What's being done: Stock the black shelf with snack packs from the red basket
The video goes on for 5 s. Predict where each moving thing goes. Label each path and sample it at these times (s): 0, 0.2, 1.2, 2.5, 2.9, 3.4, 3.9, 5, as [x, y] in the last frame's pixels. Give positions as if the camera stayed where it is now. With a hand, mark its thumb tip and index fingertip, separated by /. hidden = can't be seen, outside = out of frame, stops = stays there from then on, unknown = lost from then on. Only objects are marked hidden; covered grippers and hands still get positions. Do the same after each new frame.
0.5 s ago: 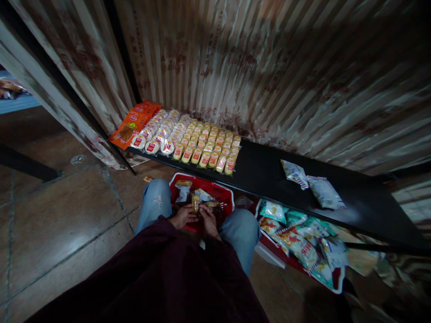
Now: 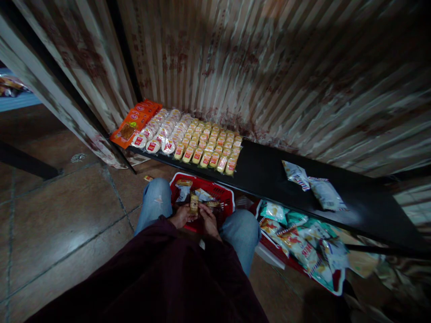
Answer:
yellow snack pack with red label: [194, 204] [194, 205] [199, 205] [209, 188] [212, 177] [213, 167] [213, 166] [213, 163]
left hand: [194, 208]/[195, 206] [193, 208]/[194, 206] [198, 209]/[195, 210] [202, 195]/[207, 187] [205, 188]/[210, 175] [207, 179]/[213, 167] [207, 178]/[214, 168] [211, 172]/[217, 162]

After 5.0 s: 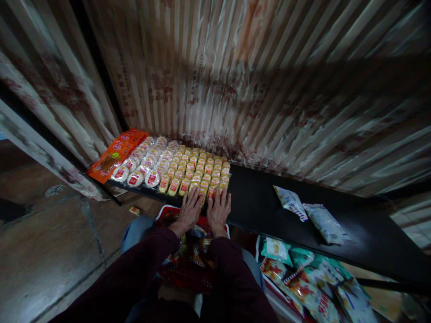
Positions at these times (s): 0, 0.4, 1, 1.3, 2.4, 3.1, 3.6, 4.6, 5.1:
left hand: [199, 206]/[204, 194] [200, 205]/[205, 193] [202, 204]/[206, 192] [202, 205]/[205, 192] [192, 222]/[199, 210] unknown
right hand: [212, 198]/[218, 189] [211, 198]/[216, 189] [210, 199]/[215, 189] [210, 199]/[215, 188] [205, 234]/[208, 220] [187, 252]/[184, 239] [185, 247]/[185, 238] [191, 250]/[191, 247] [189, 253]/[189, 247]

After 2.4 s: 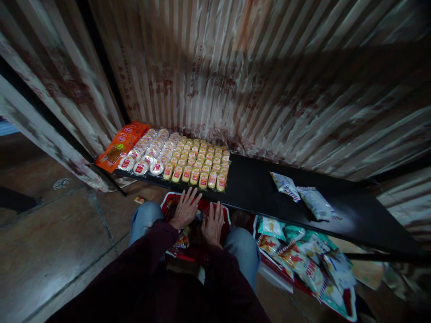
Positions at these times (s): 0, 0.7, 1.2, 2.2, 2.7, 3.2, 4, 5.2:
right hand: [207, 216]/[210, 204] [192, 233]/[188, 222] [189, 229]/[189, 221] [195, 230]/[195, 228] [193, 232]/[193, 228] unknown

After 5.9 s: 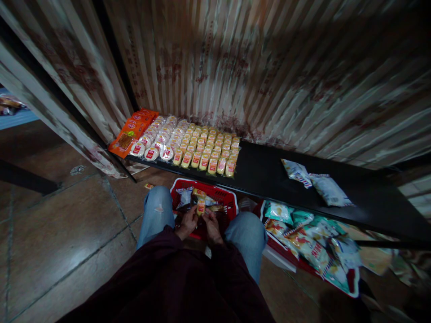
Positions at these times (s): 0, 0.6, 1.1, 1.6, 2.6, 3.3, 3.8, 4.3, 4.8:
yellow snack pack with red label: [201, 207] [197, 205] [195, 207] [197, 208] [203, 202] [204, 171] [204, 167] stops
left hand: [196, 218]/[199, 206] [198, 214]/[198, 207] [195, 209]/[195, 208] [197, 210]/[197, 206] [198, 208]/[201, 199] [200, 177]/[200, 167] [201, 171]/[201, 161] [203, 174]/[206, 166] [202, 173]/[206, 165]
right hand: [202, 214]/[204, 209] [201, 215]/[201, 210] [201, 214]/[200, 210] [201, 213]/[201, 209] [204, 207]/[206, 203] [206, 178]/[208, 171] [207, 173]/[209, 166] [209, 175]/[211, 164] [209, 176]/[213, 164]

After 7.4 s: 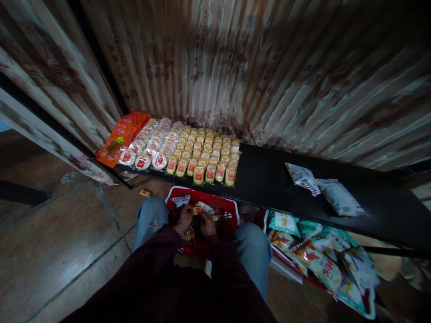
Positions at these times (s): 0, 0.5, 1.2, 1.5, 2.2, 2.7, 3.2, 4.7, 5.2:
yellow snack pack with red label: [197, 211] [197, 215] [201, 219] [203, 220] [200, 220] [200, 221] [200, 220] [195, 220] [194, 219]
right hand: [202, 222]/[197, 213] [205, 221]/[204, 211] [209, 220]/[208, 212] [209, 222]/[210, 214] [205, 224]/[205, 217] [203, 225]/[204, 218] [201, 225]/[202, 219] stops

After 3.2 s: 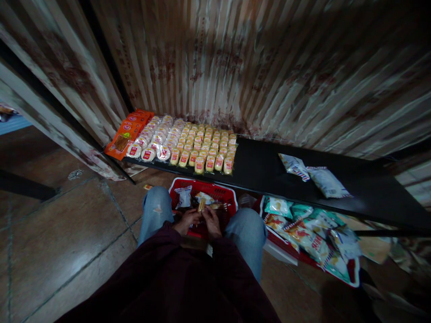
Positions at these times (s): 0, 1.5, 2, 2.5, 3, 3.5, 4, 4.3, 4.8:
yellow snack pack with red label: [201, 206] [197, 207] [197, 206] [203, 208] [203, 207] [208, 198] [212, 177] [213, 171] [210, 168]
left hand: [202, 212]/[199, 210] [193, 210]/[200, 211] [194, 209]/[197, 208] [200, 211]/[200, 205] [203, 213]/[200, 211] [203, 205]/[203, 200] [206, 188]/[207, 181] [200, 183]/[206, 175] [199, 179]/[206, 171]
right hand: [203, 210]/[204, 206] [204, 210]/[202, 208] [202, 210]/[201, 207] [201, 211]/[199, 208] [204, 211]/[206, 205] [208, 204]/[210, 197] [212, 184]/[218, 176] [213, 176]/[218, 169] [212, 173]/[216, 165]

